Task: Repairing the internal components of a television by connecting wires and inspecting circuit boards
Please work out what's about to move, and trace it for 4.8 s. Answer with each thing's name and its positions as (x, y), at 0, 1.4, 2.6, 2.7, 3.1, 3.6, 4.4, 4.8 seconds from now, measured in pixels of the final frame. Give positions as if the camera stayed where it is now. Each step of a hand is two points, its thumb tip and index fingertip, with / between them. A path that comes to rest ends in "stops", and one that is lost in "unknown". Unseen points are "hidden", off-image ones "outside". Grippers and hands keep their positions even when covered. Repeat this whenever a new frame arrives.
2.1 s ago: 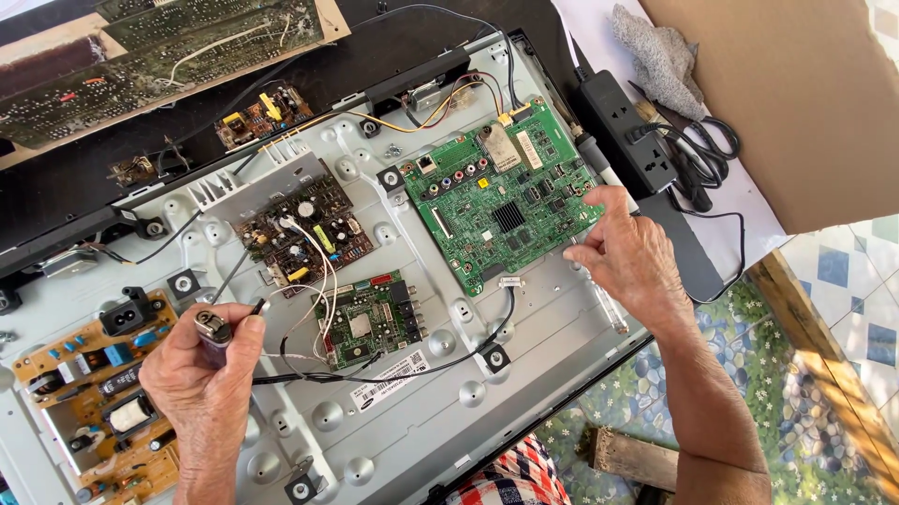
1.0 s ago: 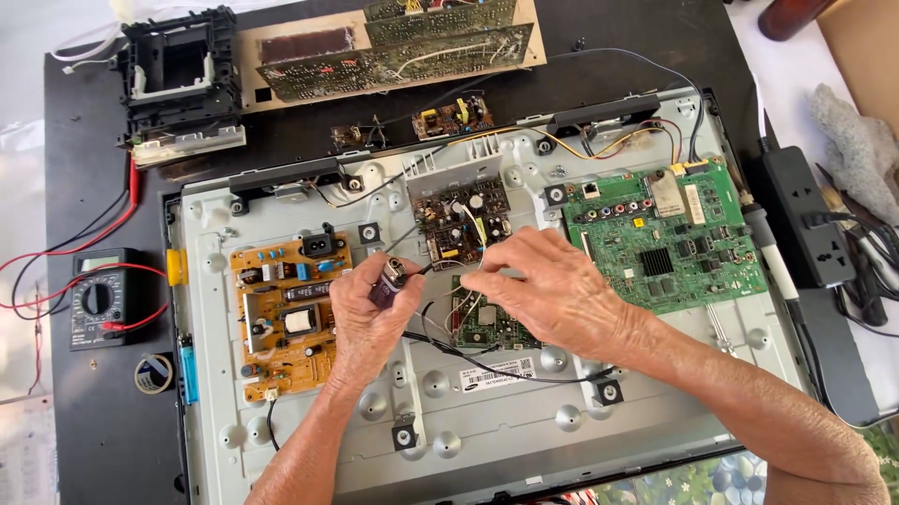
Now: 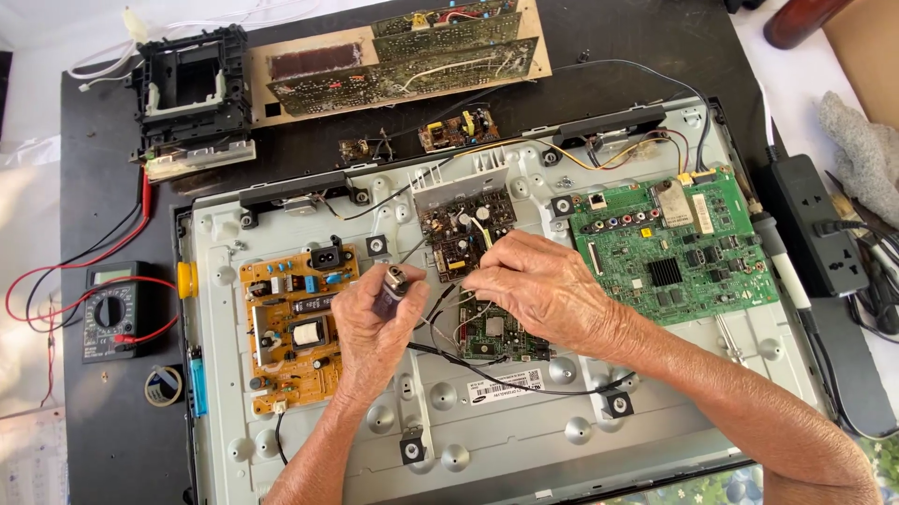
purple lighter: (389, 293) (402, 312) (386, 298) (381, 295) (386, 301) (411, 303) (440, 311) (423, 300)
thin white lead wire: (438, 332) (438, 332) (426, 304) (423, 305) (430, 316) (445, 325) hidden hidden
left hand: (422, 282)/(422, 283) (418, 299)/(420, 305) (423, 296)/(435, 273) (419, 290)/(428, 269) (427, 290)/(431, 276) (436, 295)/(425, 280) (474, 302)/(472, 302) (464, 297)/(461, 299)
right hand: (469, 287)/(466, 284) (491, 268)/(491, 264) (495, 270)/(491, 265) (495, 268)/(493, 265) (496, 268)/(496, 263) (492, 268)/(493, 262) (483, 282)/(474, 269) (487, 276)/(483, 264)

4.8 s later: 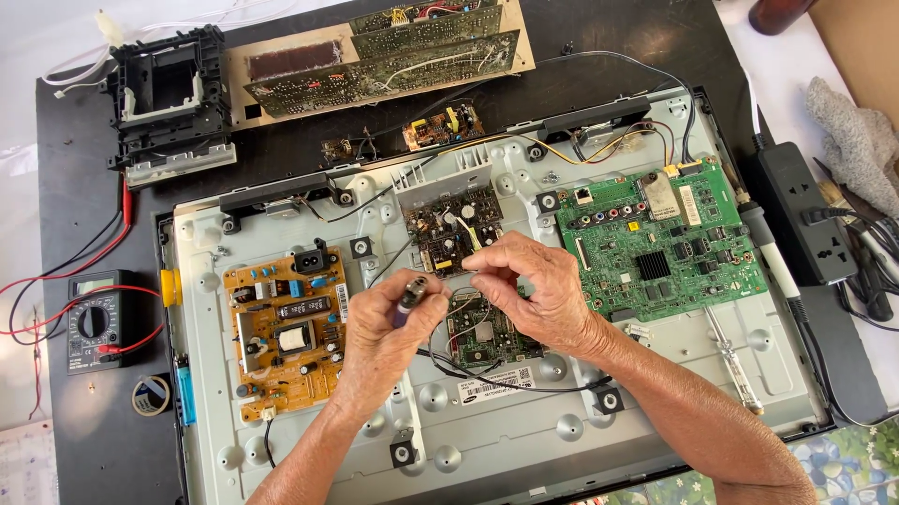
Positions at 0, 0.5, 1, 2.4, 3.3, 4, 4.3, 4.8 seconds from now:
purple lighter: (407, 302) (413, 318) (419, 318) (419, 318) (423, 310) (412, 311) (428, 309) (427, 312)
thin white lead wire: hidden hidden hidden (450, 347) hidden (457, 335) (459, 325) hidden
left hand: (448, 297)/(446, 299) (453, 311)/(449, 312) (450, 309)/(447, 316) (462, 308)/(460, 304) (474, 302)/(465, 296) (453, 307)/(448, 308) (420, 314)/(449, 282) (451, 310)/(455, 302)
right hand: (471, 275)/(467, 263) (467, 278)/(463, 276) (465, 287)/(458, 286) (463, 308)/(461, 300) (455, 318)/(455, 304) (460, 299)/(461, 299) (476, 285)/(473, 288) (475, 287)/(474, 288)

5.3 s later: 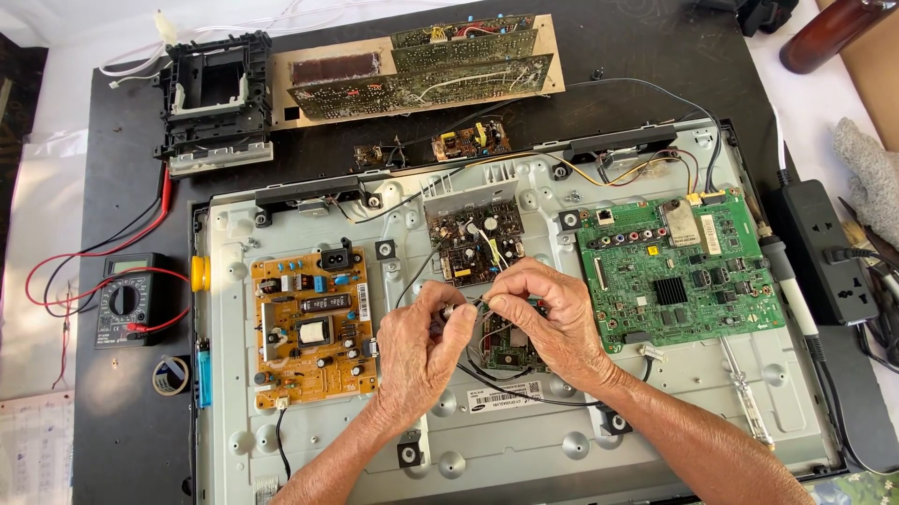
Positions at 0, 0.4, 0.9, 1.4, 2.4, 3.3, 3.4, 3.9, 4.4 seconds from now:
purple lighter: (441, 321) (446, 318) (453, 324) (448, 321) (431, 310) (437, 322) (435, 324) (420, 317) (338, 425)
left hand: (468, 308)/(459, 316) (471, 316)/(438, 298) (478, 323)/(447, 295) (465, 325)/(440, 297) (449, 321)/(436, 279) (465, 319)/(452, 331) (466, 321)/(449, 328) (438, 327)/(429, 301) (361, 429)/(329, 396)

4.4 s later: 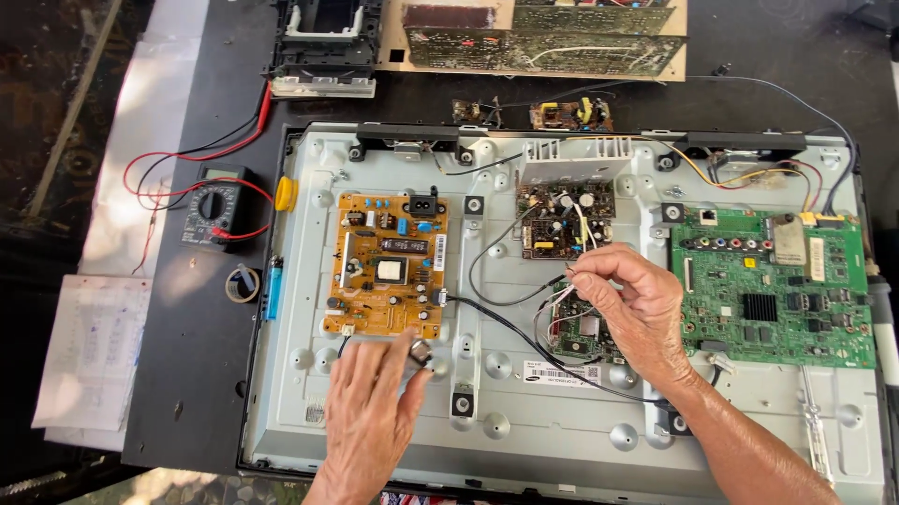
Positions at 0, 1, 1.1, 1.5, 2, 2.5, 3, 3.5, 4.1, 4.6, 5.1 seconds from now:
white power board wire: (583, 234) (592, 222) (596, 220) (600, 223) (604, 223) (602, 223) (604, 223) (600, 226) (608, 234) (604, 234) (576, 267)
thin white lead wire: (544, 309) (555, 315) (558, 311) (566, 299) hidden hidden hidden hidden hidden hidden (535, 307)
left hand: (433, 370)/(409, 332) (580, 277)/(577, 270) (579, 274)/(576, 269) (564, 281)/(558, 285) (570, 298)/(562, 287) (567, 296)/(567, 291) (565, 294)/(569, 289) (559, 296)/(569, 292) (564, 297)/(567, 297) (547, 304)/(539, 304) (533, 295)/(521, 295)
right hand: (577, 278)/(576, 276) (573, 275)/(568, 274) (575, 275)/(570, 275) (587, 272)/(584, 267) (594, 278)/(587, 269) (591, 279)/(585, 276) (588, 290)/(581, 286) (587, 287)/(585, 282) (579, 289)/(585, 287) (589, 294)/(600, 295) (726, 325)/(715, 309)

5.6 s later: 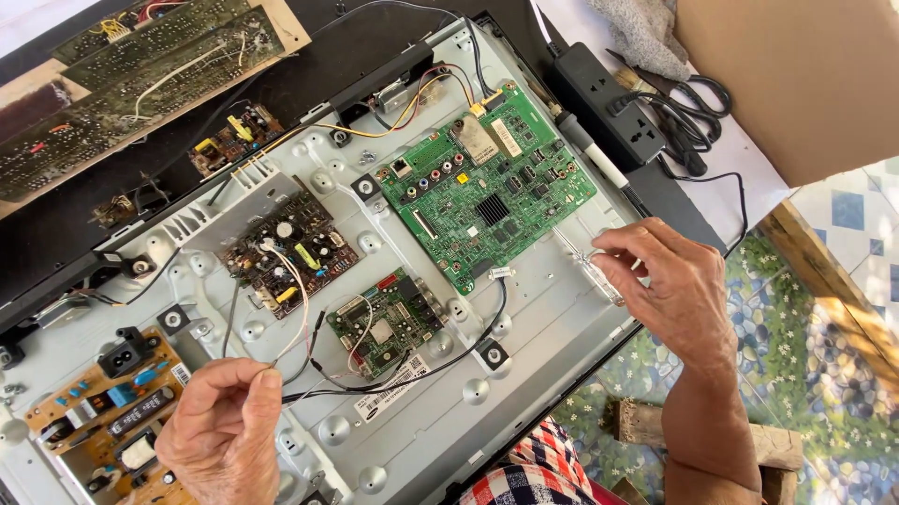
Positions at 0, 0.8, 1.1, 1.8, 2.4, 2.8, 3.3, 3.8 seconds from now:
right hand: (591, 255)/(597, 247) (570, 264)/(573, 257) (461, 350)/(455, 344) (498, 340)/(493, 338) (656, 268)/(656, 269) (621, 282)/(625, 271) (646, 251)/(643, 246) (633, 262)/(638, 252)

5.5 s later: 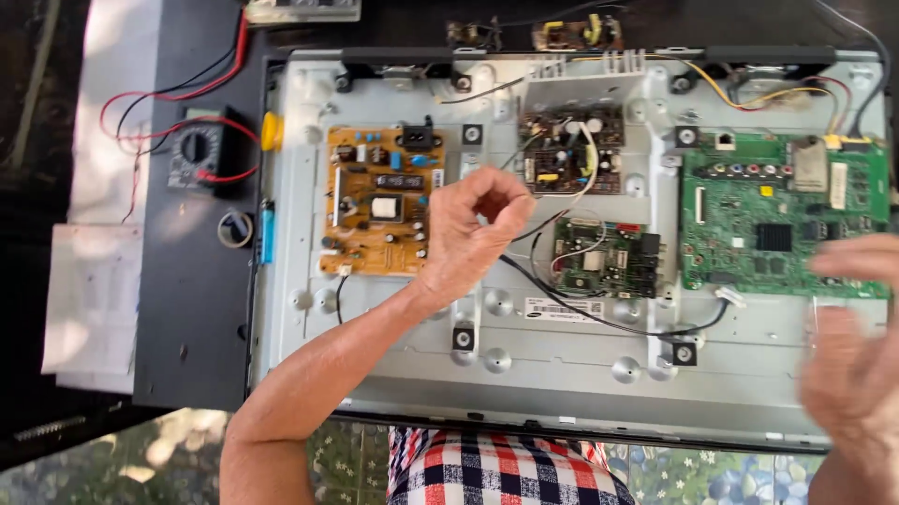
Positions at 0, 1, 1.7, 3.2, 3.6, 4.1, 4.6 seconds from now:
white power board wire: (593, 168) (577, 156) (588, 151) (597, 152) (604, 150) (615, 180) (608, 184)
small black heat-shrink tube: hidden (556, 219) (556, 219) (564, 215) (563, 222) (582, 210) (557, 218)
left hand: (523, 201)/(519, 212) (538, 228)/(534, 237) (547, 223)/(543, 232) (565, 225)/(562, 235) (561, 225)/(557, 234) (559, 221)/(558, 235) (547, 220)/(549, 230)

